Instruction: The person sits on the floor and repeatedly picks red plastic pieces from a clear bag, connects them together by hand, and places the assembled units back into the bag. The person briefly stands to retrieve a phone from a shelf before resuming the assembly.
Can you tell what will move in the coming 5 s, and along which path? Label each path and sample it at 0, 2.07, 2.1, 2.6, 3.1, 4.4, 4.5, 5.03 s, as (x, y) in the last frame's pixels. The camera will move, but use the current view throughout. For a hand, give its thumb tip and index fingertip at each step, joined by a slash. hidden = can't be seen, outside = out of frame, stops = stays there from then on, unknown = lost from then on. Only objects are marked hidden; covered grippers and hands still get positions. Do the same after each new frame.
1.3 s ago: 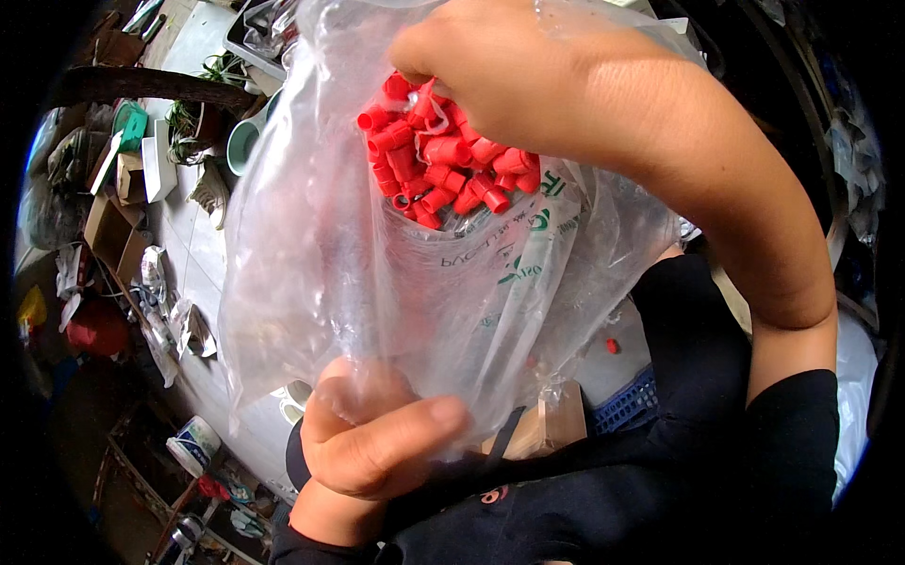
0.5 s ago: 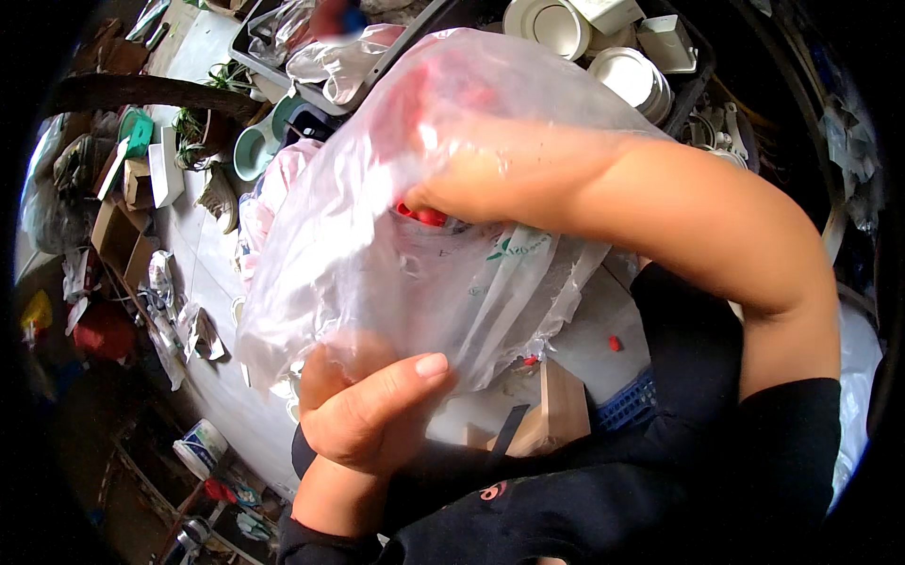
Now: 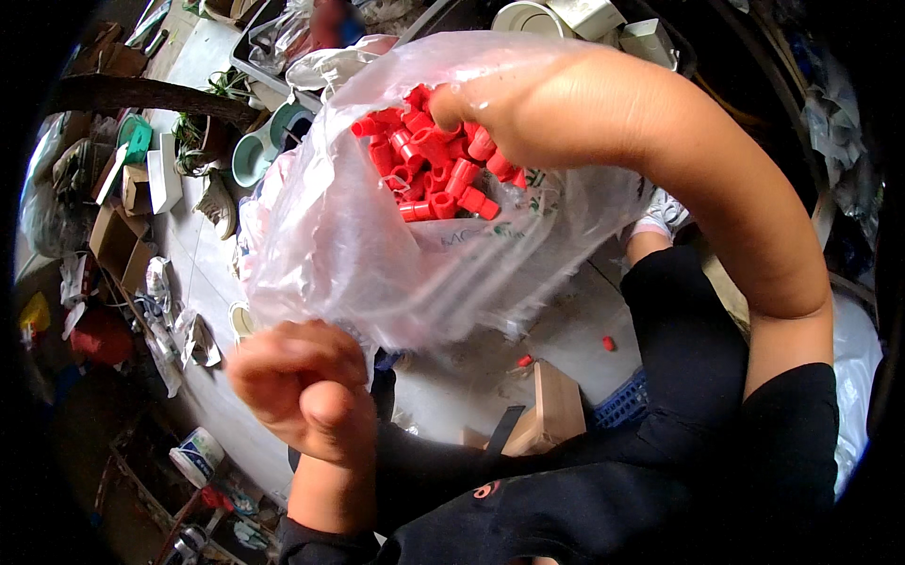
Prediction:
clear plastic bag of red fittings: (438, 191) (408, 191) (414, 191) (439, 160) (444, 155) (438, 176) (443, 176) (422, 161)
left hand: (349, 419)/(301, 334) (240, 244)/(258, 272) (244, 236)/(261, 269) (275, 264)/(292, 303) (245, 263)/(265, 296) (252, 262)/(272, 297) (250, 261)/(270, 295) (280, 290)/(250, 277)
right hand: (505, 127)/(469, 123) (389, 164)/(382, 147) (392, 164)/(384, 145) (514, 219)/(493, 212) (570, 206)/(564, 196) (441, 134)/(420, 128) (421, 128)/(398, 117) (423, 236)/(390, 223)

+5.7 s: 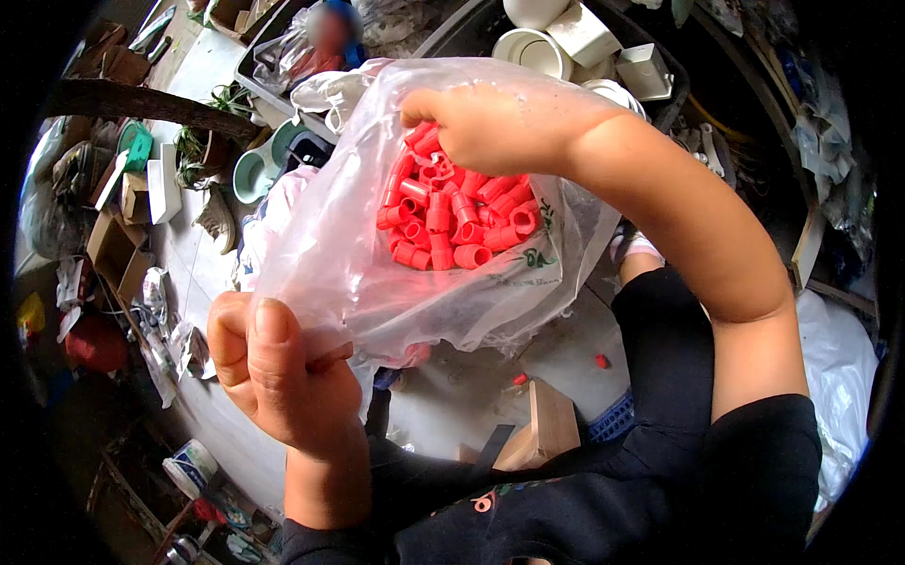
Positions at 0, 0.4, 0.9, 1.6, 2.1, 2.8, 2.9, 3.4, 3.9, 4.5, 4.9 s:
clear plastic bag of red fittings: (445, 212) (436, 222) (444, 207) (444, 198) (459, 206) (454, 229) (450, 229) (456, 230) (457, 224) (456, 215) (456, 215)
red plastic pipe connector: hidden hidden hidden hidden hidden hidden hidden hidden hidden (483, 182) outside
red plastic threaded ring: hidden hidden hidden hidden hidden hidden hidden hidden hidden (252, 426) (420, 540)
red plastic threaded ring: hidden hidden hidden hidden hidden hidden hidden (329, 357) (327, 352) (291, 463) (432, 556)
left hand: (276, 312)/(288, 325) (283, 321)/(287, 303) (271, 307)/(288, 318) (286, 323)/(294, 343) (298, 321)/(277, 318) (323, 331)/(265, 301) (289, 321)/(288, 337) (269, 299)/(293, 334) (268, 296)/(290, 330) (249, 438)/(209, 363) (369, 537)/(415, 520)
right hand: (452, 120)/(424, 125) (413, 165)/(410, 161) (401, 224)/(402, 209) (483, 269)/(452, 258) (496, 108)/(508, 109) (436, 180)/(431, 163) (433, 186)/(425, 166) (429, 203)/(421, 181) (422, 208)/(416, 186) (499, 226)/(453, 205) outside

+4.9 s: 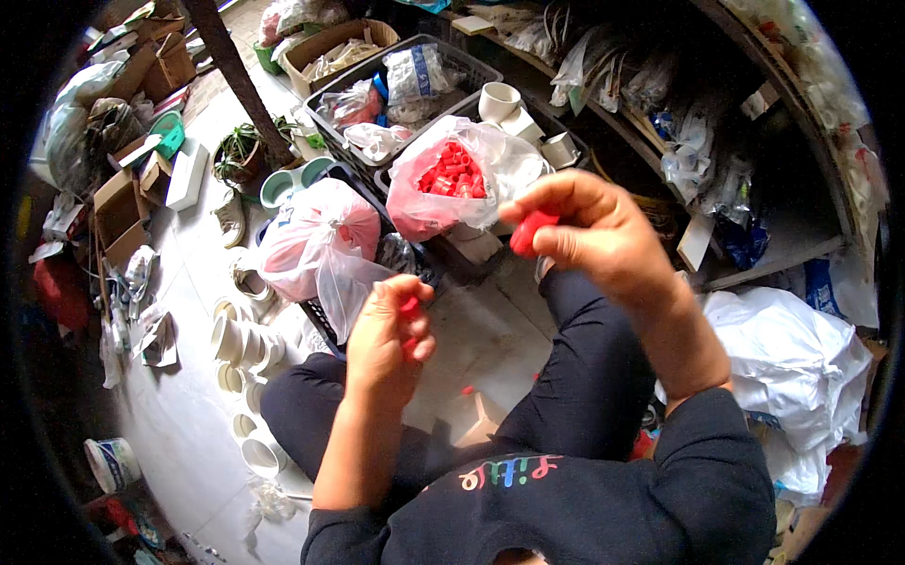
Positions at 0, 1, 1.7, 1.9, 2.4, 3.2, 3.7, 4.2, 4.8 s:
red plastic pipe connector: (533, 233) (384, 538) (298, 483) (251, 434) (159, 454) hidden hidden hidden hidden
red plastic threaded ring: (409, 305) (343, 509) (302, 470) (265, 410) (220, 426) hidden hidden hidden hidden
red plastic threaded ring: (410, 346) (366, 536) (339, 505) (298, 442) hidden hidden hidden hidden hidden
left hand: (378, 283)/(411, 277) (335, 518)/(331, 497) (290, 481)/(297, 449) (259, 418)/(265, 400) (214, 433)/(223, 419) unknown
right hand: (534, 239)/(516, 203) (401, 546)/(374, 525) (304, 486)/(289, 467) (253, 438)/(242, 418) (159, 456)/(152, 444) unknown

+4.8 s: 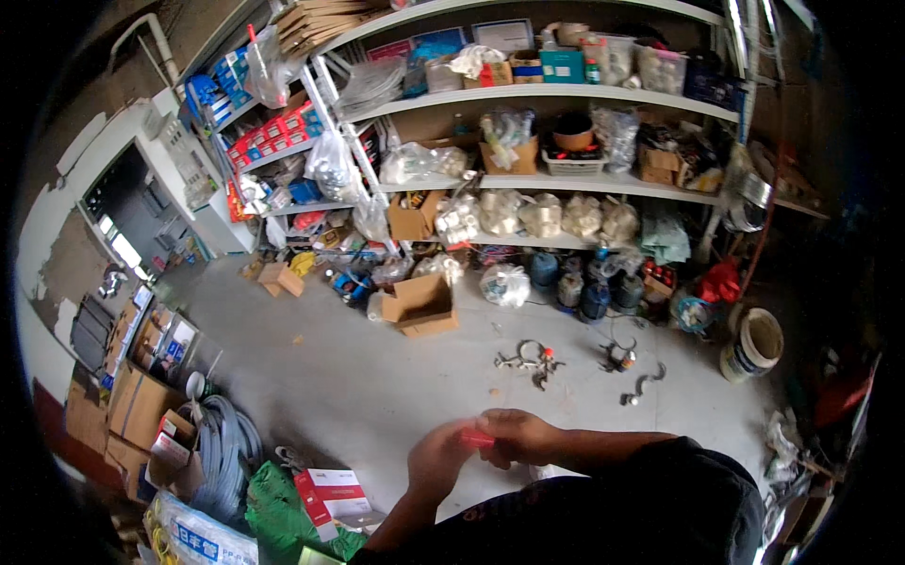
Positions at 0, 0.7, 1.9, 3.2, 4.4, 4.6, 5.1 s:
red plastic pipe connector: (484, 439) (348, 265) (438, 152) (456, 127) (465, 119) (459, 120) (469, 118)
red plastic threaded ring: (467, 436) (339, 268) (438, 150) (456, 125) (472, 114) (465, 115) (475, 114)
left hand: (473, 441)/(468, 423) (345, 271)/(348, 260) (408, 118)/(413, 112) (373, 61)/(378, 54) (402, 110)/(406, 103) (408, 107)/(412, 102) (388, 113)/(393, 105)
right hand: (481, 420)/(475, 440) (350, 261)/(349, 267) (439, 147)/(439, 152) (457, 124)/(459, 128) (466, 114)/(474, 116) (461, 115)/(470, 115) (472, 112)/(481, 112)

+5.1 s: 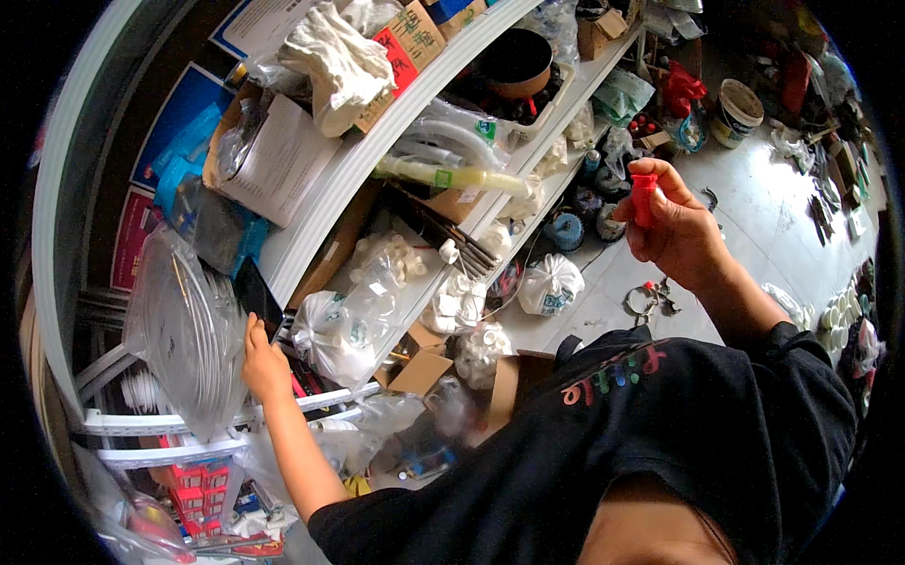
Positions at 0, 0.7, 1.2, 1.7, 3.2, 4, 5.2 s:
red plastic pipe connector: (643, 206) (590, 213) (580, 210) (585, 215) (811, 413) hidden hidden
red plastic threaded ring: (643, 181) (585, 188) (574, 186) (579, 191) (810, 399) hidden hidden
left hand: (270, 343)/(259, 323) (294, 318)/(259, 312) (291, 326)/(262, 312) (290, 331)/(274, 311) (803, 399)/(811, 379) unknown
right hand: (659, 188)/(636, 163) (598, 186)/(579, 175) (587, 183)/(568, 173) (591, 191)/(573, 178) (819, 416)/(814, 397) unknown

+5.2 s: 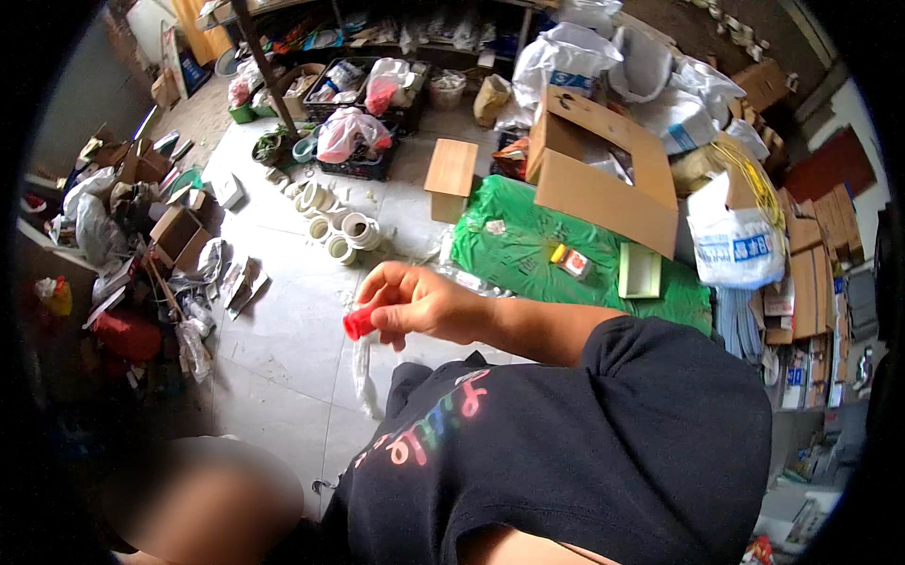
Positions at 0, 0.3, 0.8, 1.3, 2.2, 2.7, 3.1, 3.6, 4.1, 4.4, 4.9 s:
red plastic pipe connector: (366, 319) (353, 160) (325, 101) (361, 45) (357, 35) (355, 38) (380, 82) (401, 105) (401, 99) (408, 86) hidden
red plastic threaded ring: (352, 326) (342, 163) (318, 106) (354, 51) (352, 39) (351, 46) (378, 88) (399, 110) (398, 103) (407, 102) hidden
left hand: (244, 445)/(216, 379) (232, 157)/(235, 149) (315, 118)/(315, 103) (357, 62)/(356, 53) (349, 40)/(352, 45) (349, 52)/(352, 56) (375, 91)/(383, 93) (399, 112)/(402, 113) (397, 105)/(399, 106) (392, 97)/(404, 98) (416, 74)/(415, 74)
right hand: (372, 317)/(362, 304) (360, 160)/(358, 153) (326, 95)/(326, 105) (364, 39)/(365, 46) (357, 32)/(361, 37) (355, 39)/(353, 36) (380, 80)/(382, 83) (397, 103)/(399, 109) (402, 99)/(401, 99) (411, 84)/(408, 86) (402, 73)/(400, 74)

